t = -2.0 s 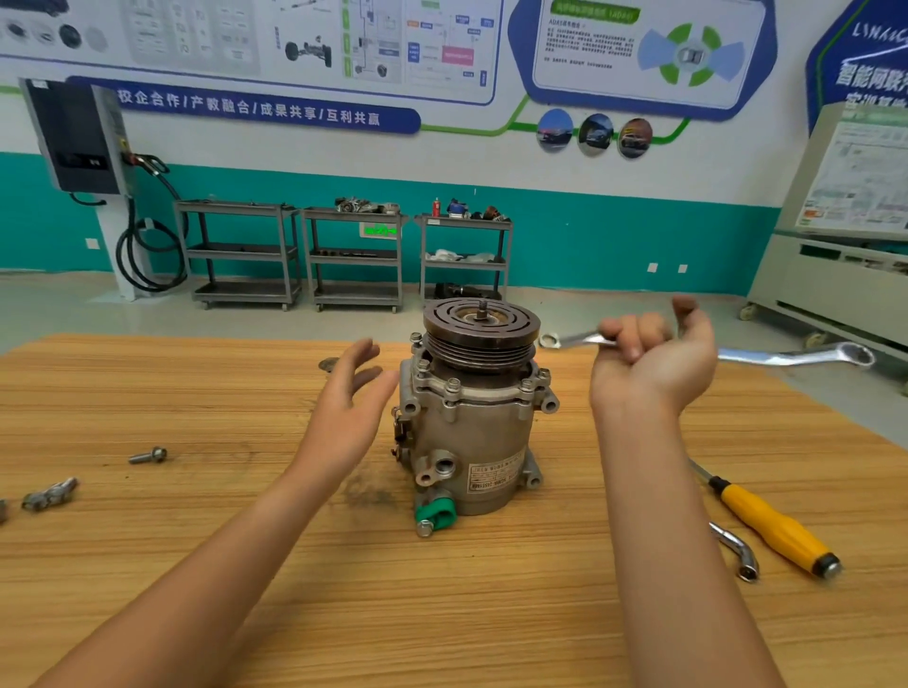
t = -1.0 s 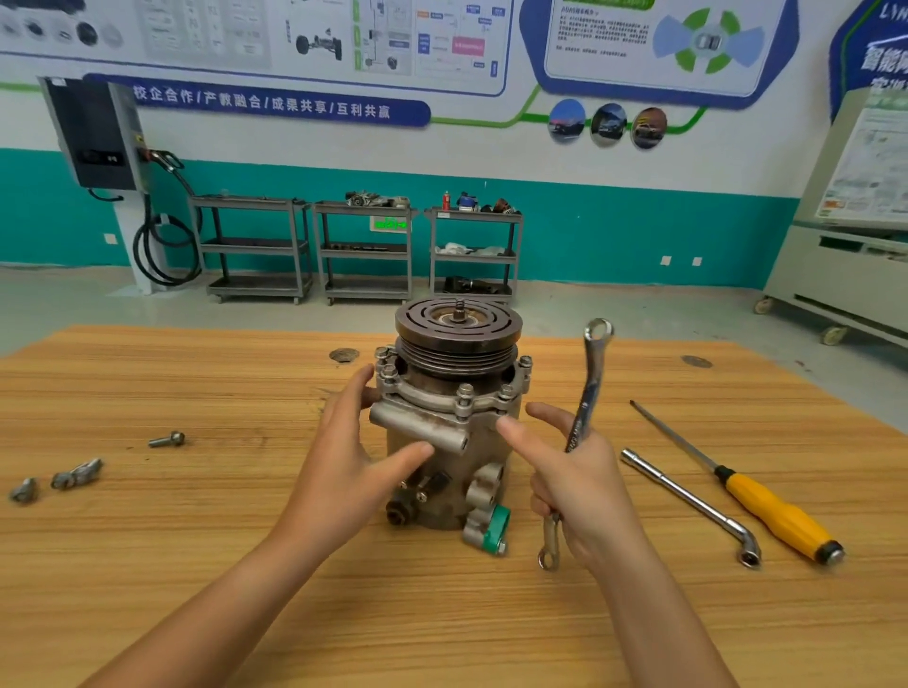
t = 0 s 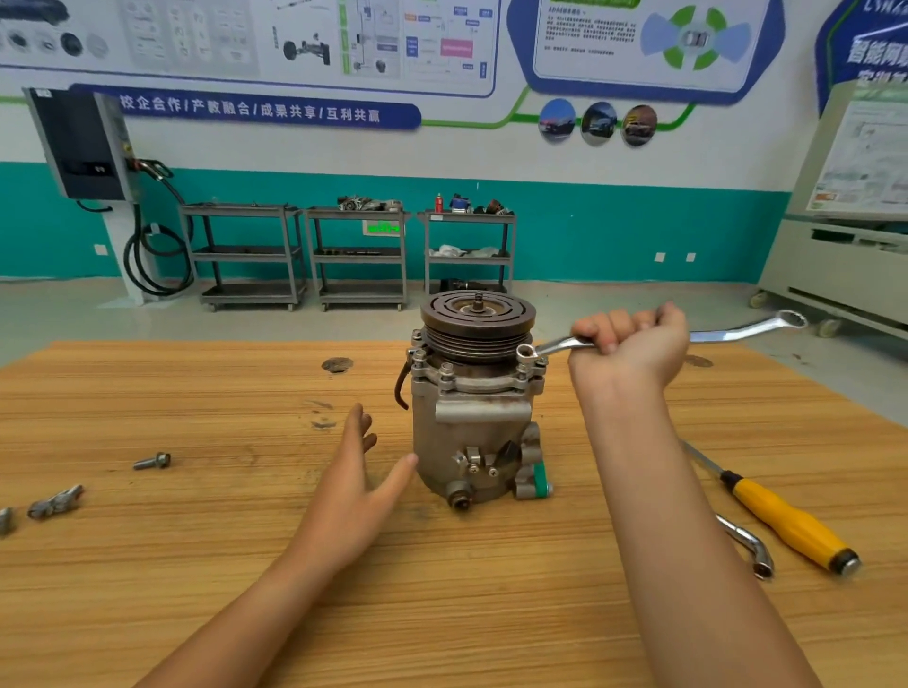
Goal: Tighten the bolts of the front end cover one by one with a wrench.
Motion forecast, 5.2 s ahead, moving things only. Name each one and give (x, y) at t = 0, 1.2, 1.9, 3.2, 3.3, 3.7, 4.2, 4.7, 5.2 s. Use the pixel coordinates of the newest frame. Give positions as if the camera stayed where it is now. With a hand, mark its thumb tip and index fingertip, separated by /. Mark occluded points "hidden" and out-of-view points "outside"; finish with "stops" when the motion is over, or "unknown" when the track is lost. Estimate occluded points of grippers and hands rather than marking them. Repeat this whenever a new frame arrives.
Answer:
silver double-ended ring wrench: (664, 338) (536, 431) (415, 381) (501, 428) (420, 406) (721, 307) (650, 329) (639, 435) (473, 386)
left hand: (424, 451)/(359, 385) (466, 508)/(458, 430) (458, 500)/(454, 432) (464, 498)/(447, 423) (461, 495)/(450, 423) (460, 499)/(440, 432) (463, 502)/(445, 432) (467, 503)/(450, 434) (455, 500)/(443, 420)
right hand: (650, 304)/(647, 333) (533, 352)/(499, 385) (397, 321)/(409, 373) (469, 348)/(461, 412) (399, 326)/(412, 395) (725, 211)/(673, 312) (652, 276)/(657, 328) (614, 345)/(584, 415) (441, 298)/(418, 371)

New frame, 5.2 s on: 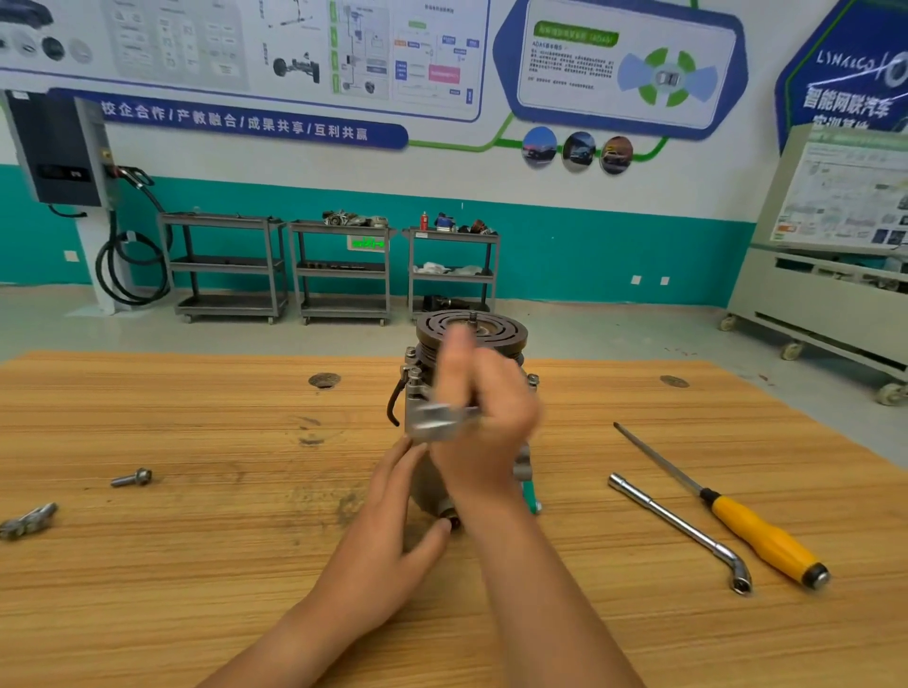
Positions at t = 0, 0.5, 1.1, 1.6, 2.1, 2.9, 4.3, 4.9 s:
silver double-ended ring wrench: (475, 404) (618, 342) (543, 457) (730, 324) (629, 357) (650, 387) (629, 361) (399, 498)
left hand: (448, 518)/(438, 438) (452, 517)/(434, 447) (459, 519)/(444, 446) (460, 525)/(440, 448) (455, 524)/(436, 450) (457, 525)/(438, 455) (452, 521)/(421, 439) (429, 501)/(435, 483)
right hand: (447, 320)/(422, 389) (629, 292)/(632, 338) (533, 367)/(494, 431) (745, 255)/(715, 324) (635, 317)/(643, 349) (648, 329)/(649, 383) (633, 315)/(642, 356) (367, 425)/(394, 482)

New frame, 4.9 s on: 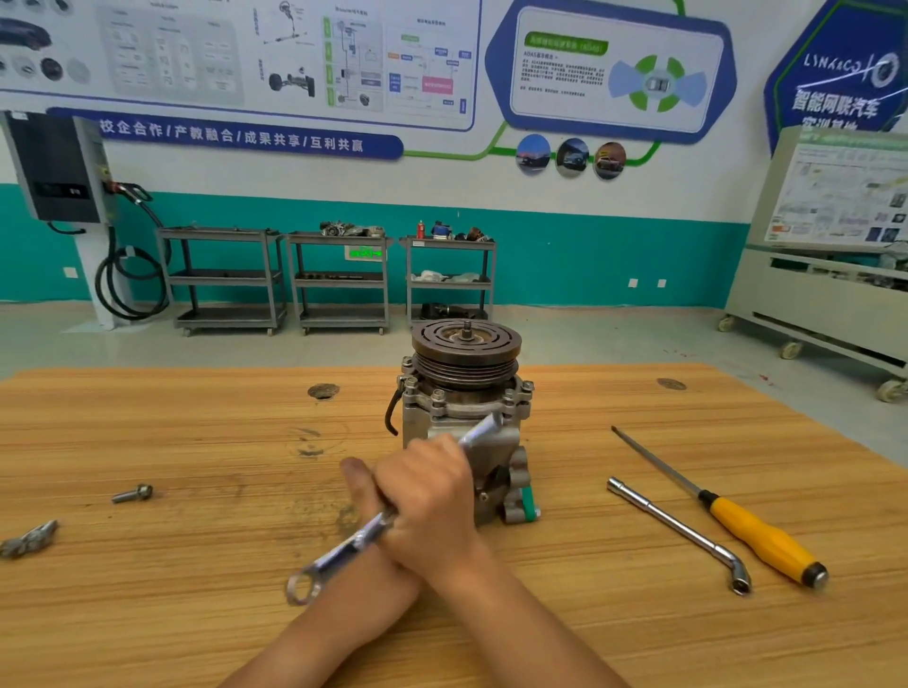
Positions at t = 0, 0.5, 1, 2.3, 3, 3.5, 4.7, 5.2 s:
silver double-ended ring wrench: (397, 508) (646, 358) (638, 384) (445, 432) (605, 378) (643, 403) (666, 416) (626, 438)
left hand: (428, 510)/(435, 492) (452, 530)/(422, 451) (452, 530)/(425, 449) (432, 430)/(442, 420) (428, 465)/(438, 399) (458, 509)/(424, 429) (473, 529)/(448, 451) (473, 531)/(443, 459)
right hand: (363, 436)/(392, 492) (687, 311)/(649, 348) (660, 347)/(646, 373) (428, 400)/(428, 398) (547, 315)/(536, 384) (590, 364)/(597, 407) (627, 382)/(621, 424) (561, 411)/(554, 433)

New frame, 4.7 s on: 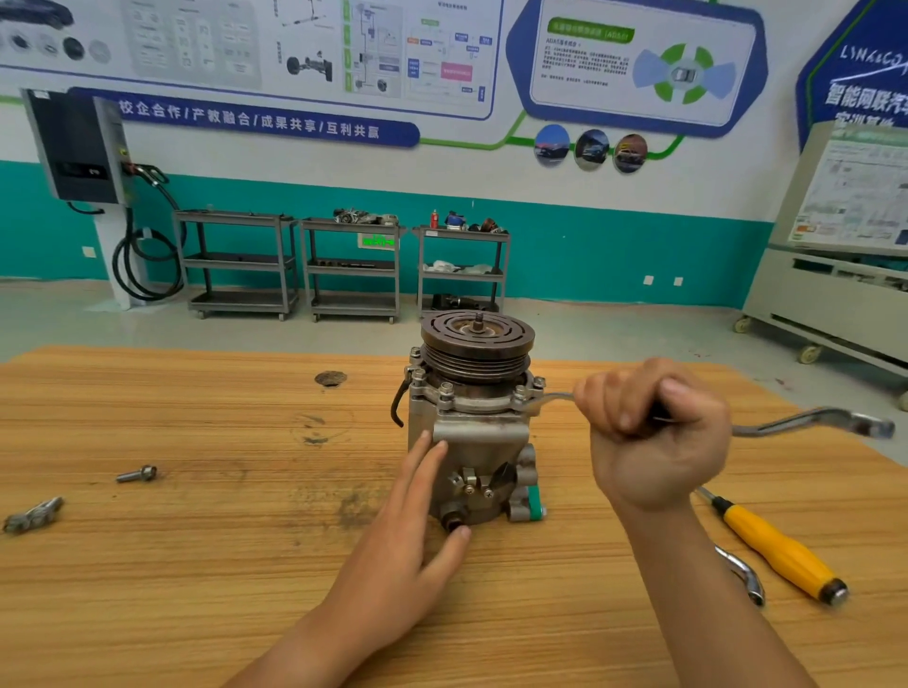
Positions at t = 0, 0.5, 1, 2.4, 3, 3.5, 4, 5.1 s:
silver double-ended ring wrench: (688, 421) (643, 443) (660, 390) (631, 348) (668, 432) (429, 410) (640, 352) (691, 373)
left hand: (476, 527)/(454, 446) (476, 529)/(448, 454) (471, 523)/(439, 452) (470, 526)/(436, 448) (477, 534)/(447, 454) (477, 548)/(474, 472) (483, 546)/(457, 466) (475, 530)/(456, 437)
right hand: (648, 383)/(639, 427) (574, 410)/(566, 433) (628, 363)/(624, 358) (623, 326)/(629, 342) (664, 370)/(637, 394) (398, 347)/(412, 407) (654, 316)/(656, 340) (700, 293)/(654, 363)

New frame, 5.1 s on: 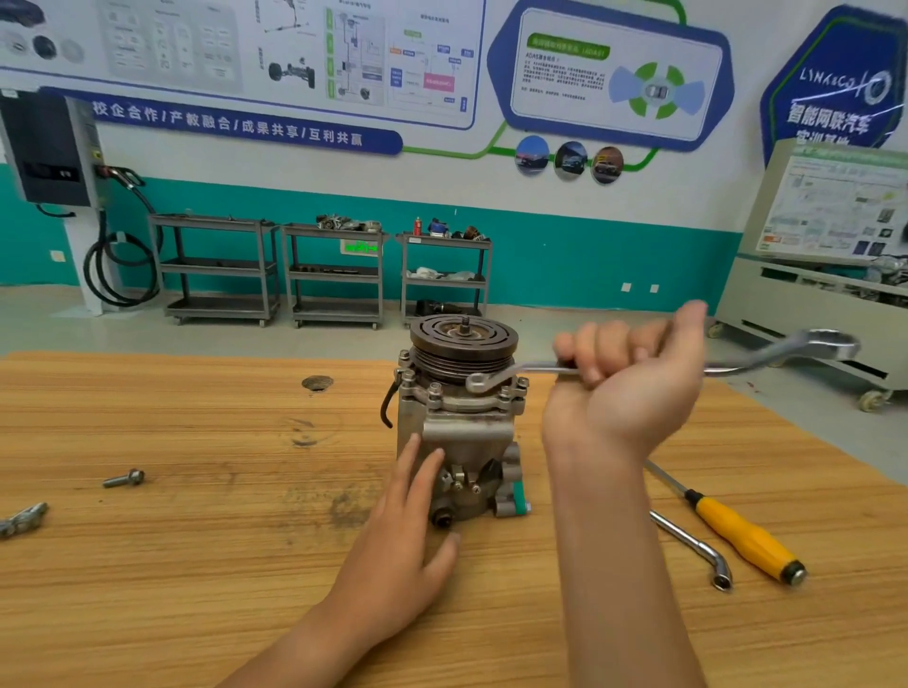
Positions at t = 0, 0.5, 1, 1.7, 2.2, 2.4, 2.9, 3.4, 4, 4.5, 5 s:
silver double-ended ring wrench: (660, 369) (631, 366) (635, 410) (479, 355) (612, 355) (599, 358) (633, 472) (623, 397) (642, 416) (637, 381) (628, 317)
left hand: (464, 524)/(445, 435) (468, 526)/(448, 440) (471, 529)/(450, 443) (463, 530)/(462, 470) (470, 531)/(447, 443) (468, 530)/(446, 443) (468, 535)/(446, 450) (465, 534)/(441, 446) (463, 531)/(435, 443) unknown
right hand: (667, 297)/(626, 359) (642, 340)/(643, 359) (644, 359)/(633, 387) (440, 302)/(415, 375) (628, 325)/(628, 346) (614, 331)/(616, 348) (651, 402)/(594, 456) (673, 361)/(627, 344) (661, 369)/(620, 369) unknown

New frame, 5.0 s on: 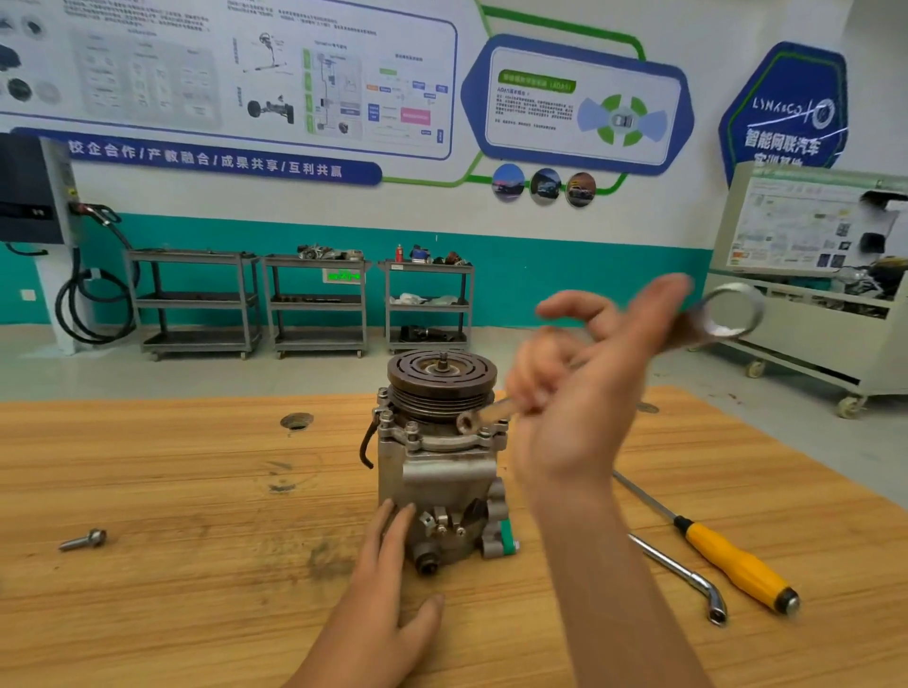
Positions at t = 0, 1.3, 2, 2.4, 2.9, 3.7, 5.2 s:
silver double-ended ring wrench: (596, 363) (619, 451) (618, 420) (644, 413) (526, 473) (608, 384) (673, 331)
metal compressor with pulley: (440, 458) (440, 458) (442, 458) (461, 458) stops
left hand: (436, 570)/(391, 486) (416, 512)/(404, 456) (432, 524)/(442, 498) (569, 560)/(516, 476) (512, 594)/(502, 498) (489, 582)/(469, 487) (490, 580)/(468, 487)
right hand: (675, 257)/(533, 309) (624, 398)/(599, 403) (616, 368)/(572, 375) (649, 365)/(612, 381) (514, 420)/(487, 446) (611, 363)/(620, 367) (725, 278)/(688, 294)

